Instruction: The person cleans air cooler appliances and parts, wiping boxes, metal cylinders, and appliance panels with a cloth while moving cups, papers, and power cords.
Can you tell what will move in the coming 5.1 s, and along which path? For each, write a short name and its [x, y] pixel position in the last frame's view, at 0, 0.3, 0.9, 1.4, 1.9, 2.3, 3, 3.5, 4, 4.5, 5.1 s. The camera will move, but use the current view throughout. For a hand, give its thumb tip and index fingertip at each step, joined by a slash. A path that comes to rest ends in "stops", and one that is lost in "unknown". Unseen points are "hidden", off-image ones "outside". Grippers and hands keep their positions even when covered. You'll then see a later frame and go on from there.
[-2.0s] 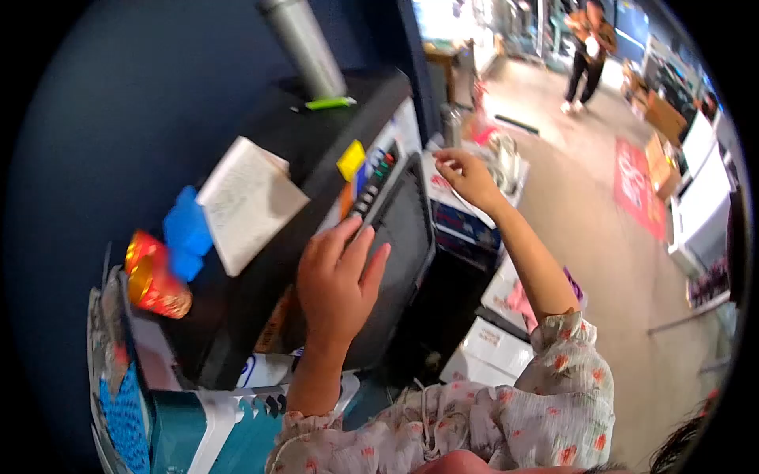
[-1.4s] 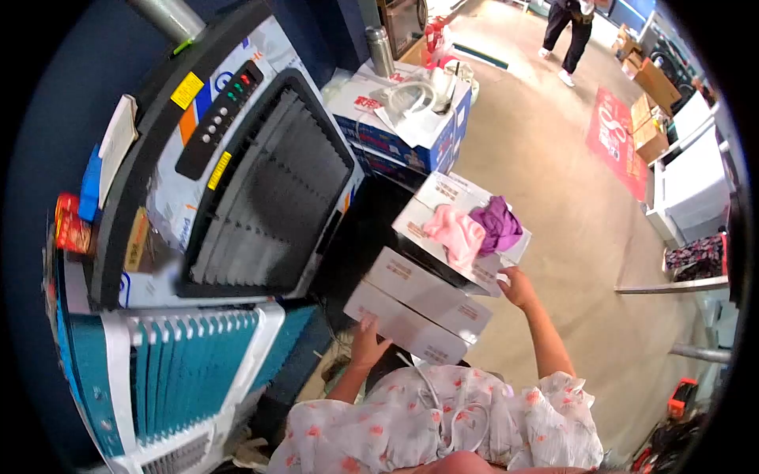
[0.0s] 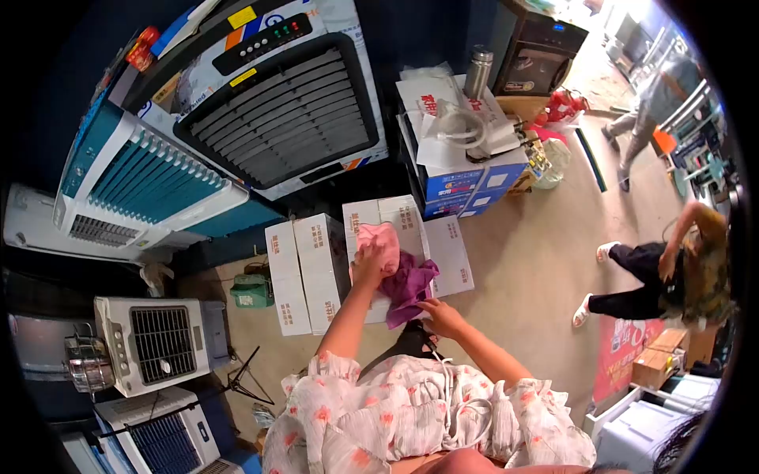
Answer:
pink cloth: [377, 246] [368, 255] [445, 206] [438, 190] [437, 118] [438, 98] [439, 93] [403, 15] outside outside outside
left hand: [386, 267]/[381, 248] [351, 241]/[353, 236] [423, 169]/[436, 168] [443, 114]/[437, 117] [455, 7]/[441, 23] outside outside outside outside outside outside
right hand: [425, 323]/[418, 304] [455, 284]/[450, 271] [487, 175]/[475, 173] [495, 105]/[456, 124] [493, 36]/[445, 42] [489, 33]/[458, 41] [480, 26]/[453, 36] outside outside outside outside

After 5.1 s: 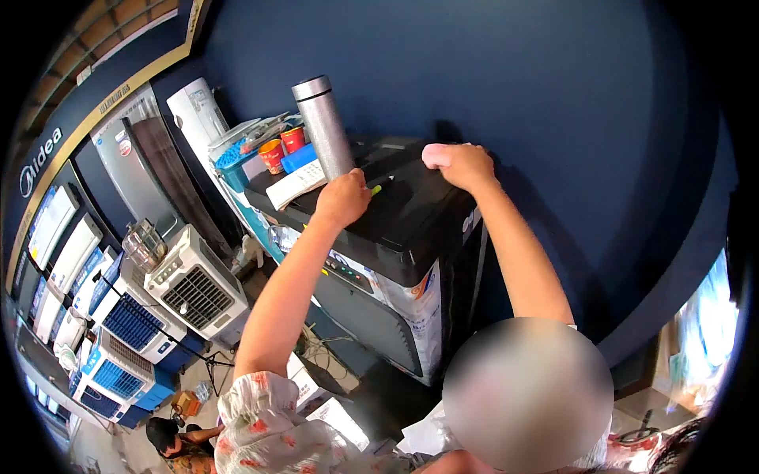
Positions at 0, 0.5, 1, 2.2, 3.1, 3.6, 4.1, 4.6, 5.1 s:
pink cloth: [435, 155] [477, 144] [461, 161] [440, 153] [393, 158] [413, 165] [407, 160] [423, 197] [426, 213]
green pen: [377, 188] [358, 177] [348, 178] [347, 177] [348, 179] [349, 180] [349, 179] [346, 178] [343, 176]
left hand: [363, 190]/[356, 187] [350, 185]/[346, 179] [345, 184]/[340, 178] stops
right hand: [445, 167]/[438, 161] [488, 160]/[488, 146] [438, 148]/[440, 150] [421, 153]/[424, 154] [375, 160]/[378, 163] [382, 164]/[382, 162] [374, 150]/[375, 142] [393, 191]/[394, 185] [380, 206]/[381, 201]

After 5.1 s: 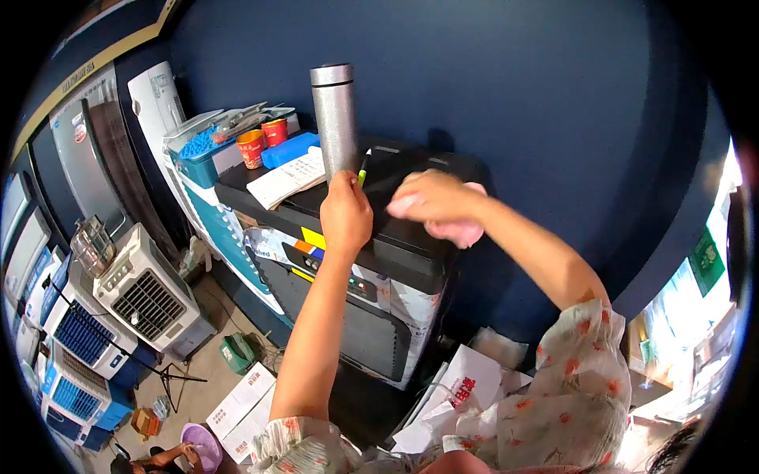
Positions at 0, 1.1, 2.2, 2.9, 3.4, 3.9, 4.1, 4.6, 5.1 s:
pink cloth: [448, 220] [494, 258] [474, 267] [430, 203] [379, 181] [364, 198] [351, 201] [383, 158] [378, 212]
tall steel thermos: [336, 122] [336, 122] [416, 114] [424, 108] stops
green pen: [362, 175] [437, 184] [423, 191] stops
left hand: [357, 182]/[352, 180] [433, 192]/[421, 183] [436, 146]/[402, 130] [321, 175]/[319, 172] [312, 181]/[303, 184] [298, 165]/[292, 177] stops
right hand: [403, 211]/[397, 206] [523, 219]/[515, 206] [488, 242]/[483, 223] [440, 126]/[424, 127] [357, 177]/[376, 162] [337, 190]/[339, 187] [319, 179]/[330, 175] [361, 128]/[357, 130] [338, 188]/[348, 181]

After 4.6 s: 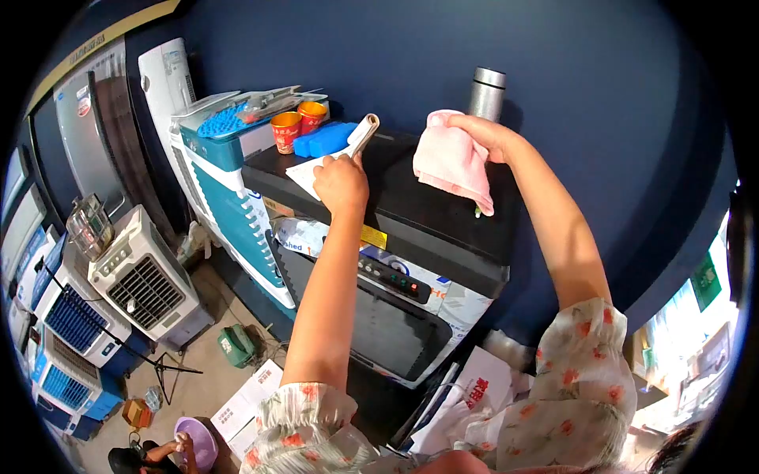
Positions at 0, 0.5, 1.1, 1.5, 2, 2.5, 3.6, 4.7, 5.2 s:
pink cloth: [453, 161] [450, 216] [507, 283] [503, 233] [398, 209] [507, 276] [518, 212] [511, 266] [459, 353]
left hand: [356, 155]/[344, 164] [357, 155]/[344, 165] [360, 158]/[345, 165] [363, 161]/[345, 166] [361, 160]/[347, 168] [366, 172]/[348, 169] [464, 197]/[446, 183] [391, 430]/[393, 422] [345, 471]/[347, 464]
right hand: [437, 128]/[427, 129] [415, 187]/[418, 181] [498, 279]/[488, 253] [474, 220]/[465, 205] [367, 192]/[368, 186] [498, 290]/[490, 276] [524, 186]/[523, 181] [479, 292]/[485, 267] [460, 356]/[455, 342]

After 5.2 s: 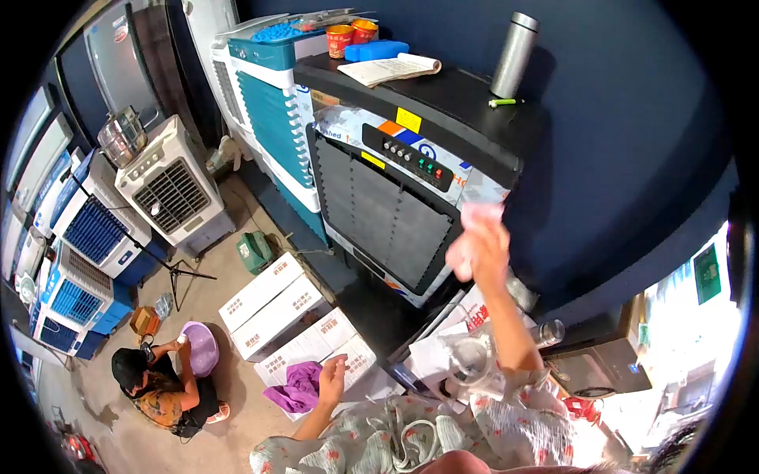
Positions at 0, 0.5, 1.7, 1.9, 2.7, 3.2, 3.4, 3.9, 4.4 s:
pink cloth: [472, 237] [431, 308] [396, 382] [379, 384] [429, 148] [325, 101] [320, 107] [325, 126] [446, 213]
left hand: [341, 361]/[344, 356] [356, 365]/[360, 358] [368, 346]/[380, 346] [370, 358]/[390, 368] [469, 163]/[428, 149] [340, 93]/[323, 92] [334, 106]/[317, 103] [335, 119]/[321, 118] [474, 235]/[438, 212]
right hand: [472, 241]/[470, 225] [434, 297]/[433, 285] [398, 373]/[394, 353] [384, 373]/[379, 357] [514, 149]/[511, 137] stops

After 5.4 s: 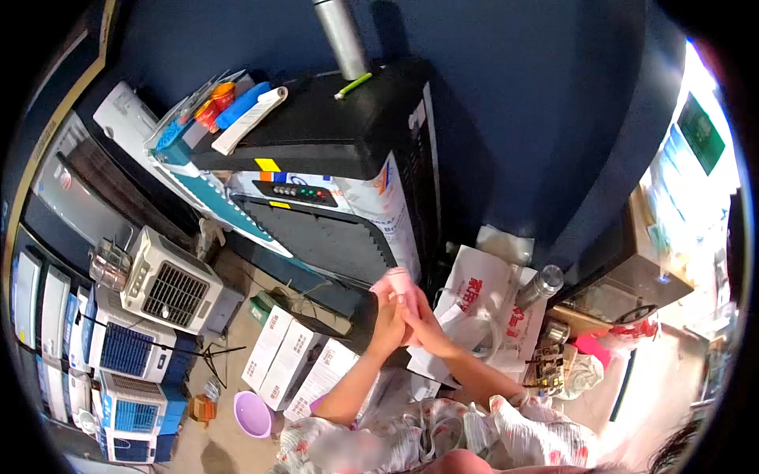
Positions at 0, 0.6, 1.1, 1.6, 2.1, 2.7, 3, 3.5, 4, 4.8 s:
pink cloth: [395, 288] [412, 242] [398, 137] [417, 89] [452, 171] [448, 186] [446, 225] [472, 266] [459, 345] [375, 367]
black power cord: hidden hidden hidden hidden hidden hidden hidden [424, 253] [400, 257] hidden
left hand: [402, 296]/[398, 285] [375, 142]/[369, 123] [374, 141]/[365, 122] [376, 138]/[363, 122] [377, 137]/[363, 124] [371, 139]/[358, 122] [369, 139]/[362, 123] [440, 255]/[418, 245] [411, 294]/[409, 296] [390, 401]/[390, 393]
right hand: [401, 308]/[402, 281] [401, 250]/[412, 225] [402, 164]/[400, 136] [426, 105]/[419, 86] [451, 159]/[445, 160] [444, 184]/[446, 186] [441, 223]/[444, 223] [486, 265]/[482, 260] [474, 338]/[467, 333] [380, 370]/[407, 325]

